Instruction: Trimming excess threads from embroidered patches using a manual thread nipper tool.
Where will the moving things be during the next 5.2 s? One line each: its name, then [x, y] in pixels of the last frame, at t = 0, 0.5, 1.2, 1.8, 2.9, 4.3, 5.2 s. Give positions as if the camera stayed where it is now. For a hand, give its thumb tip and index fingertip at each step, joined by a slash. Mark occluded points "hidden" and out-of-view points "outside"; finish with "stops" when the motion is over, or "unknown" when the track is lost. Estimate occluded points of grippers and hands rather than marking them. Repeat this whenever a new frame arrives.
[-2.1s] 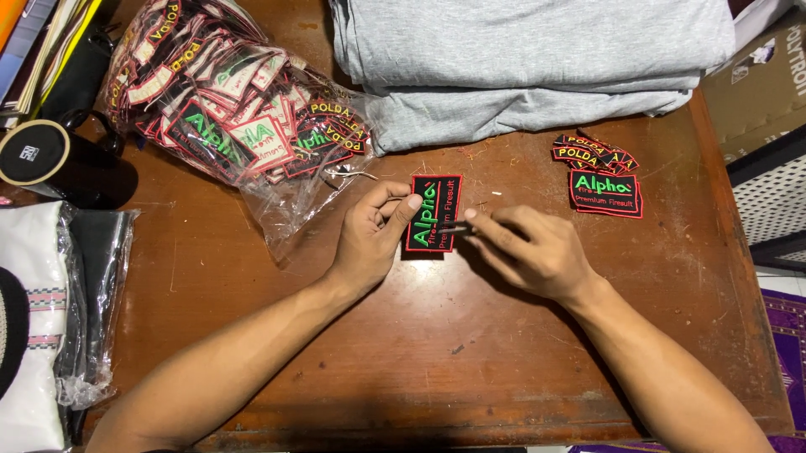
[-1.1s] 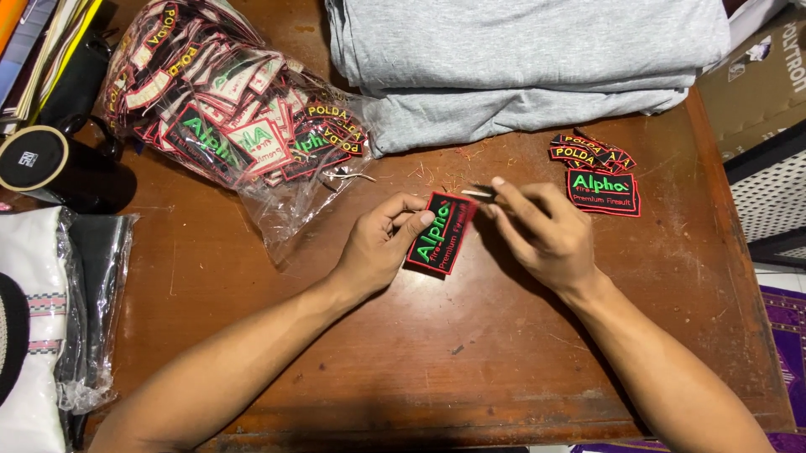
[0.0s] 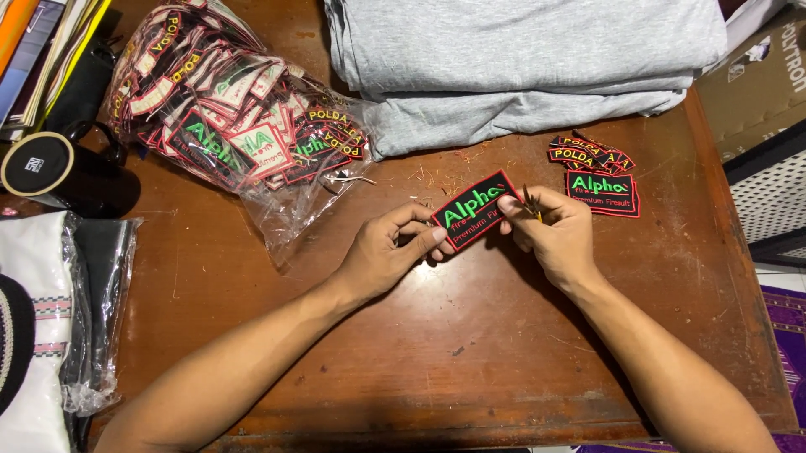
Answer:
black Alpha embroidered patch with red border: [476, 211] [481, 202] [464, 209] [456, 206] [458, 197] [458, 179] [459, 206]
yellow-handled thread nipper: [533, 208] [536, 204] [520, 216] [510, 202] [525, 191] [482, 190] [476, 222]
left hand: [444, 233]/[448, 227] [431, 215]/[435, 210] [427, 211]/[435, 210] [423, 205]/[430, 207] [420, 200]/[428, 198] [423, 176]/[433, 174] [423, 205]/[425, 210]
right hand: [502, 204]/[502, 207] [509, 198]/[507, 199] [491, 213]/[490, 212] [497, 213]/[500, 175] [509, 196]/[522, 165] [478, 198]/[472, 171] [474, 238]/[475, 199]

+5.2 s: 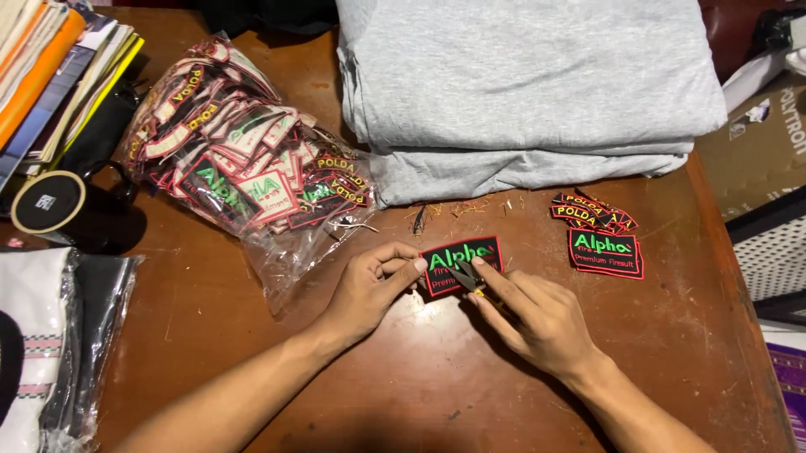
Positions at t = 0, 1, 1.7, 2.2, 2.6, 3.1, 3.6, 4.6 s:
black Alpha embroidered patch with red border: [461, 267] [448, 263] [450, 267] [450, 265] [448, 260] [447, 261] [445, 258] [447, 266]
left hand: [424, 264]/[426, 268] [430, 282]/[428, 255] [439, 290]/[434, 258] [438, 289]/[443, 267] stops
right hand: [475, 300]/[477, 262] [482, 301]/[471, 277] [482, 306]/[471, 277] [480, 306]/[469, 276] [480, 301]/[468, 273] [483, 301]/[465, 277] stops

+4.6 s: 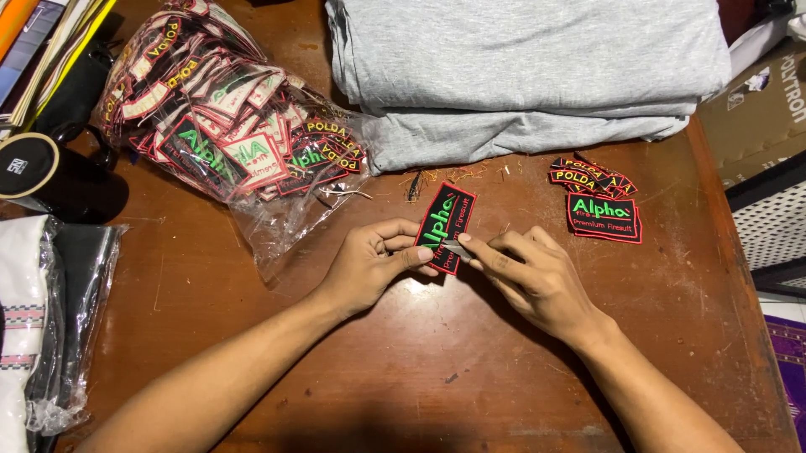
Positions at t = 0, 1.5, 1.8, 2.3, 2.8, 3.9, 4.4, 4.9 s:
black Alpha embroidered patch with red border: [445, 229] [444, 232] [444, 232] [445, 235] [447, 234] [442, 220] [436, 208] [433, 206]
yellow-handled thread nipper: [470, 255] [471, 257] [470, 257] [470, 258] [472, 258] [475, 242] [454, 263] [460, 258]
left hand: [433, 255]/[439, 236] [433, 257]/[441, 240] [433, 257]/[441, 240] [433, 257]/[440, 242] [434, 257]/[442, 242] [425, 240]/[439, 225] [419, 232]/[432, 211] [416, 230]/[427, 205]
right hand: [477, 265]/[461, 241] [477, 264]/[462, 245] [476, 265]/[461, 245] [476, 265]/[460, 245] [477, 264]/[463, 247] [483, 256]/[469, 230] [462, 276]/[449, 257] [476, 269]/[459, 249]

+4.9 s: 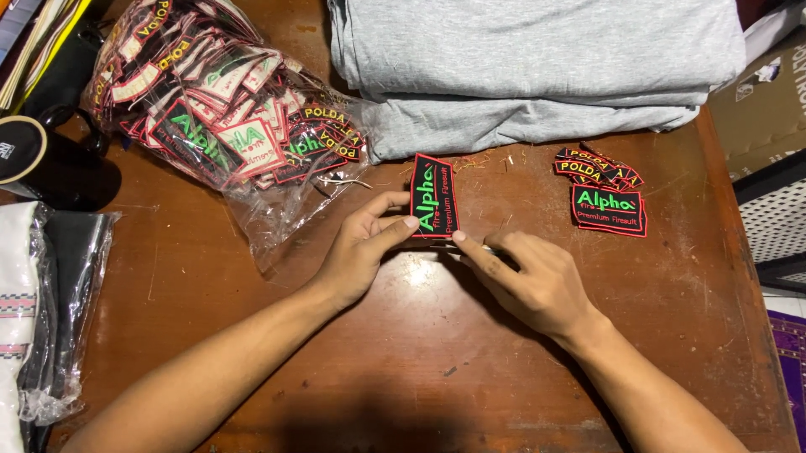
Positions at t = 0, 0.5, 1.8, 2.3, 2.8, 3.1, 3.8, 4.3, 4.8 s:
black Alpha embroidered patch with red border: [433, 198] [436, 203] [438, 213] [440, 214] [450, 221] [442, 214] [440, 220] [443, 235] [451, 238]
yellow-handled thread nipper: [461, 250] [456, 255] [453, 256] [454, 258] [457, 267] [465, 253] stops
left hand: [415, 222]/[427, 196] [419, 228]/[431, 202] [424, 232]/[427, 189] [426, 235]/[431, 191] [425, 233]/[431, 196] [421, 227]/[430, 198] [442, 254]/[449, 237] [442, 260]/[446, 249] [434, 249]/[434, 243]
right hand: [477, 262]/[460, 242] [470, 263]/[455, 244] [469, 266]/[455, 247] [477, 268]/[456, 251] [474, 277]/[450, 261] [484, 262]/[464, 246] stops

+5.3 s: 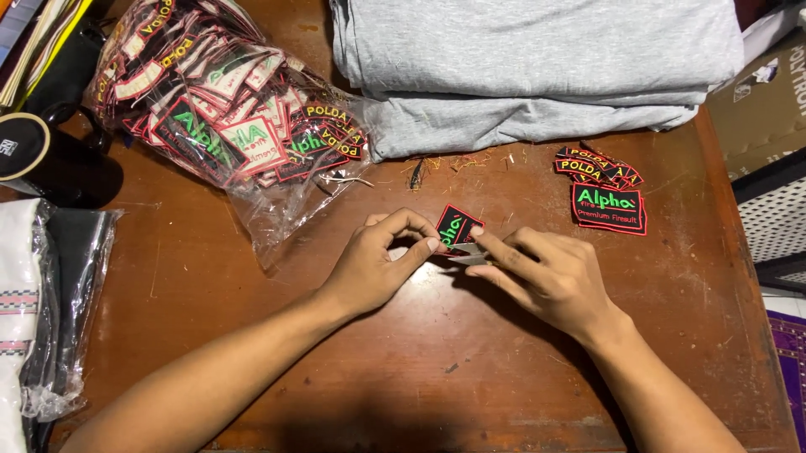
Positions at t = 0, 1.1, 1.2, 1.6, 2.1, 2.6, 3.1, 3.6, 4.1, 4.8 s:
yellow-handled thread nipper: [475, 254] [461, 263] [463, 261] [462, 263] [459, 264] [500, 239] [499, 245] [526, 238] [533, 239] [536, 240]
left hand: [435, 242]/[436, 239] [442, 249]/[438, 244] [442, 249]/[437, 244] [443, 251]/[439, 246] [441, 247]/[436, 245] [403, 211]/[409, 230] [426, 221]/[425, 206] [418, 220]/[416, 187] [416, 214]/[426, 215] [405, 206]/[422, 216]
right hand: [480, 267]/[473, 238] [469, 272]/[463, 256] [472, 270]/[469, 254] [472, 271]/[468, 258] [471, 270]/[467, 261] [487, 240]/[488, 199] [480, 235]/[484, 231] [492, 226]/[493, 233] [497, 226]/[499, 232] [500, 224]/[502, 229]

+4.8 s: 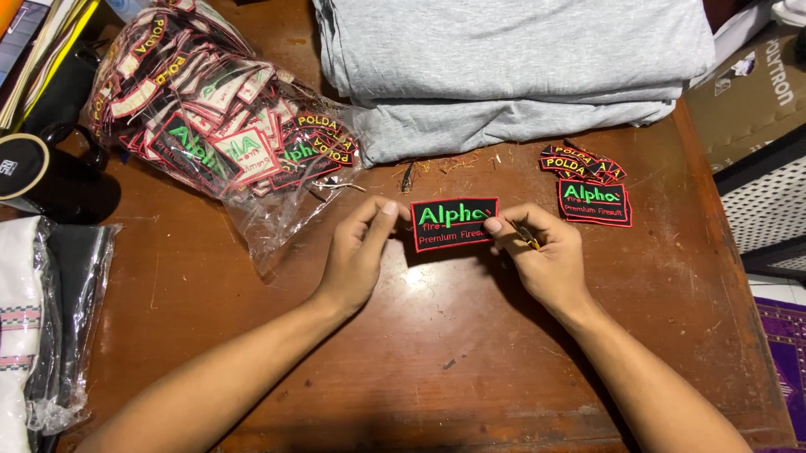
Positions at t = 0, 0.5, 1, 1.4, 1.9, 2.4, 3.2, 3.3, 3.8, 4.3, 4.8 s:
black Alpha embroidered patch with red border: [455, 224] [457, 221] [454, 216] [448, 210] [458, 222] [459, 235] [458, 233] [458, 233] [454, 238] [454, 242] [452, 246]
yellow-handled thread nipper: [524, 234] [526, 233] [522, 233] [503, 231] [476, 234] [478, 233] [482, 232] [482, 231] [481, 233] [477, 237] [476, 239]
left hand: [395, 206]/[412, 215] [392, 202]/[395, 225] [421, 225]/[428, 219] [415, 220]/[426, 212] [427, 235]/[438, 224] [432, 244]/[440, 229] [431, 245]/[440, 234] [430, 244]/[439, 233] [428, 244]/[438, 238] stops
right hand: [489, 220]/[490, 225] [492, 218]/[493, 225] [481, 218]/[483, 221] [495, 232]/[489, 200] [471, 246]/[458, 219] [471, 244]/[462, 218] [472, 246]/[464, 217] [472, 245]/[463, 218] [473, 248]/[464, 225] [471, 249]/[462, 228] [469, 251]/[459, 233]

